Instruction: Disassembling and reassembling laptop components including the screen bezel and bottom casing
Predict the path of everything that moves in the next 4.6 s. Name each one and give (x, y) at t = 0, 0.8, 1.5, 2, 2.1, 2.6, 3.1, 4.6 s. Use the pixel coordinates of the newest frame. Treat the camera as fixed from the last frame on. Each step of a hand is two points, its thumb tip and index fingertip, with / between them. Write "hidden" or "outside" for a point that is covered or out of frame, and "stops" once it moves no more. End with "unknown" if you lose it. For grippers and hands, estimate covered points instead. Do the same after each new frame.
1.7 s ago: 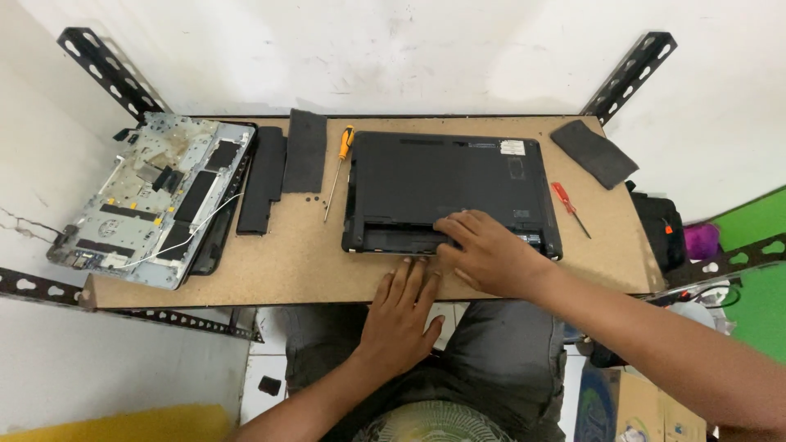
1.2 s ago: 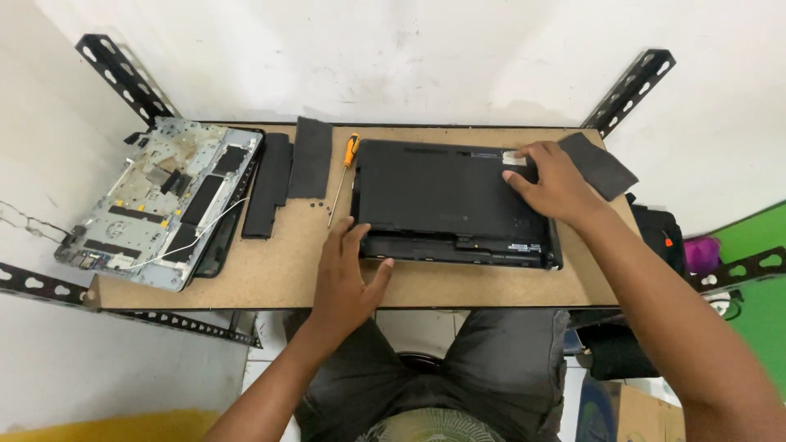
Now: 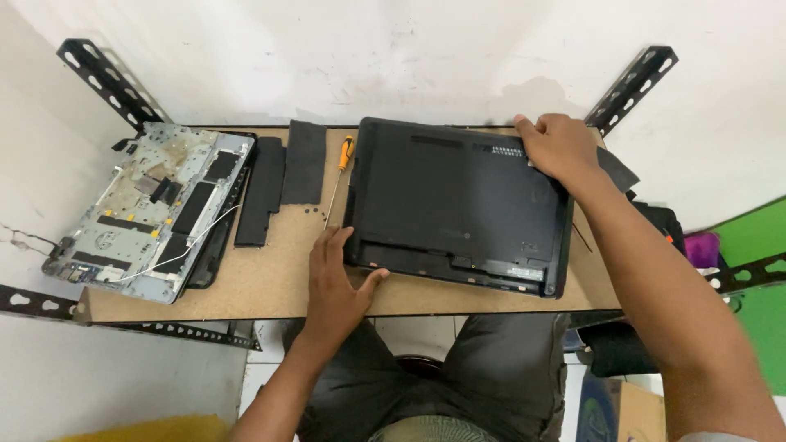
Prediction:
laptop with red dragon lid: (459, 205) (448, 183) (447, 184) (447, 188) (449, 193) (452, 214) (463, 243) (462, 257)
left hand: (388, 269)/(352, 227) (386, 253)/(331, 208) (386, 254)/(330, 210) (381, 253)/(324, 212) (378, 253)/(323, 217) (377, 260)/(315, 220) (345, 273)/(302, 232) (351, 319)/(324, 300)
right hand: (521, 121)/(535, 151) (552, 79)/(580, 131) (560, 87)/(576, 134) (571, 104)/(583, 152) (574, 114)/(584, 158) (596, 175)/(592, 191) (602, 243)/(608, 231) (553, 325)/(571, 311)

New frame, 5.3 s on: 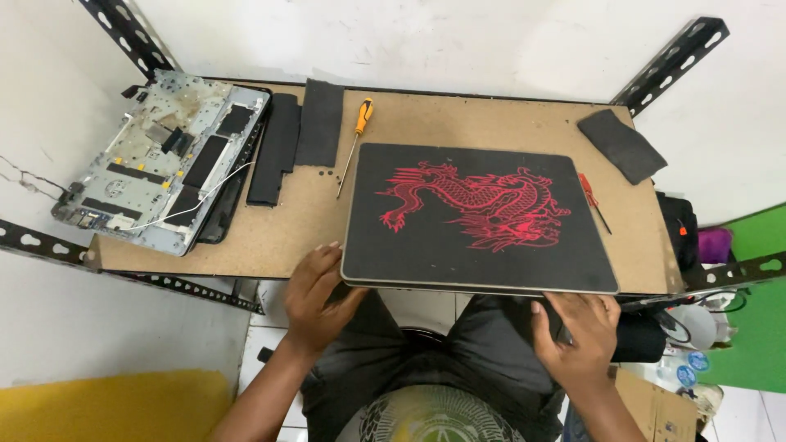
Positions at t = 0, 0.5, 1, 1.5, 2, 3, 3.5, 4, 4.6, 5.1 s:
laptop with red dragon lid: (473, 216) (475, 206) (477, 202) (478, 200) (488, 202) (485, 149) (482, 147) (484, 147) (477, 146) (472, 146)
left hand: (368, 280)/(350, 260) (377, 277)/(359, 268) (441, 284)/(444, 271) (442, 263)/(444, 258) (478, 139)/(465, 127) outside (453, 14)/outside (420, 34)/outside (384, 184)/(366, 145) (349, 189)/(345, 174)
right hand: (539, 302)/(541, 292) (531, 298)/(534, 278) (531, 295)/(537, 270) (499, 300)/(504, 267) (504, 295)/(504, 269) (511, 292)/(507, 268) (514, 290)/(509, 269) (514, 289)/(510, 269) (532, 292)/(535, 271) (542, 248)/(558, 221)

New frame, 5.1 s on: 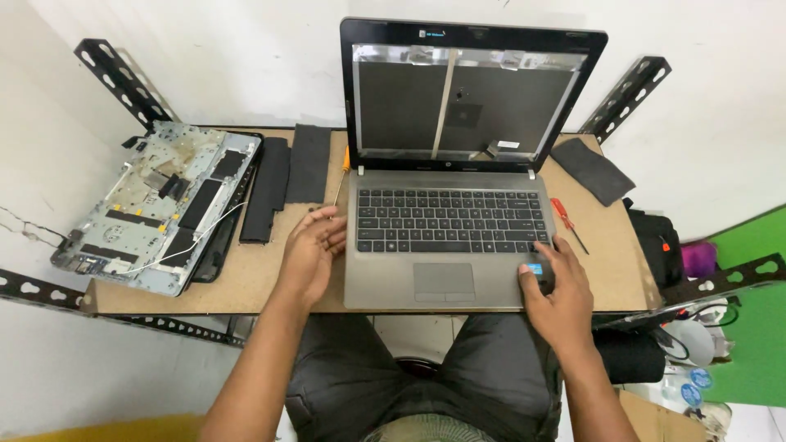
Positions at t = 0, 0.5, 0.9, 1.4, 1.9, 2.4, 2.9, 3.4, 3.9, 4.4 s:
left hand: (337, 223)/(333, 209) (366, 251)/(364, 228) (382, 260)/(383, 241) (383, 270)/(386, 242) (383, 269)/(387, 253) (379, 264)/(387, 236) stops
right hand: (523, 271)/(535, 244) (550, 267)/(550, 243) (557, 263)/(550, 243) (555, 266)/(550, 244) stops

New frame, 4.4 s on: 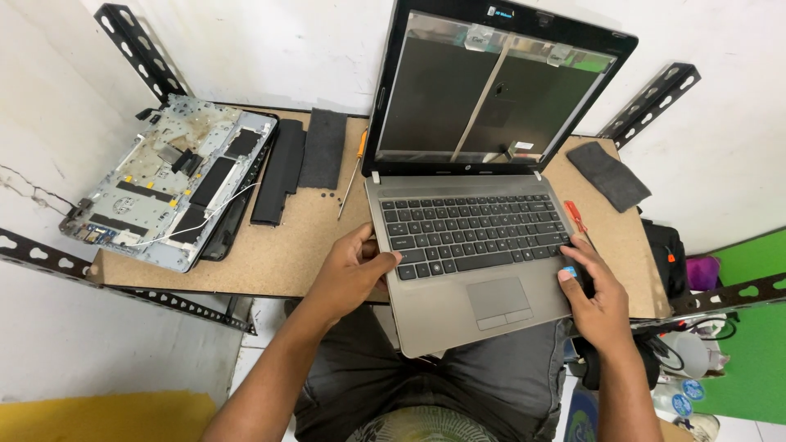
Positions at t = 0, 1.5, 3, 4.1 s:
left hand: (399, 256)/(404, 225) (386, 230)/(376, 220) (333, 212)/(330, 200) (330, 167)/(330, 132)
right hand: (562, 273)/(563, 248) (537, 279)/(546, 253) (474, 292)/(466, 261) (470, 284)/(471, 258)

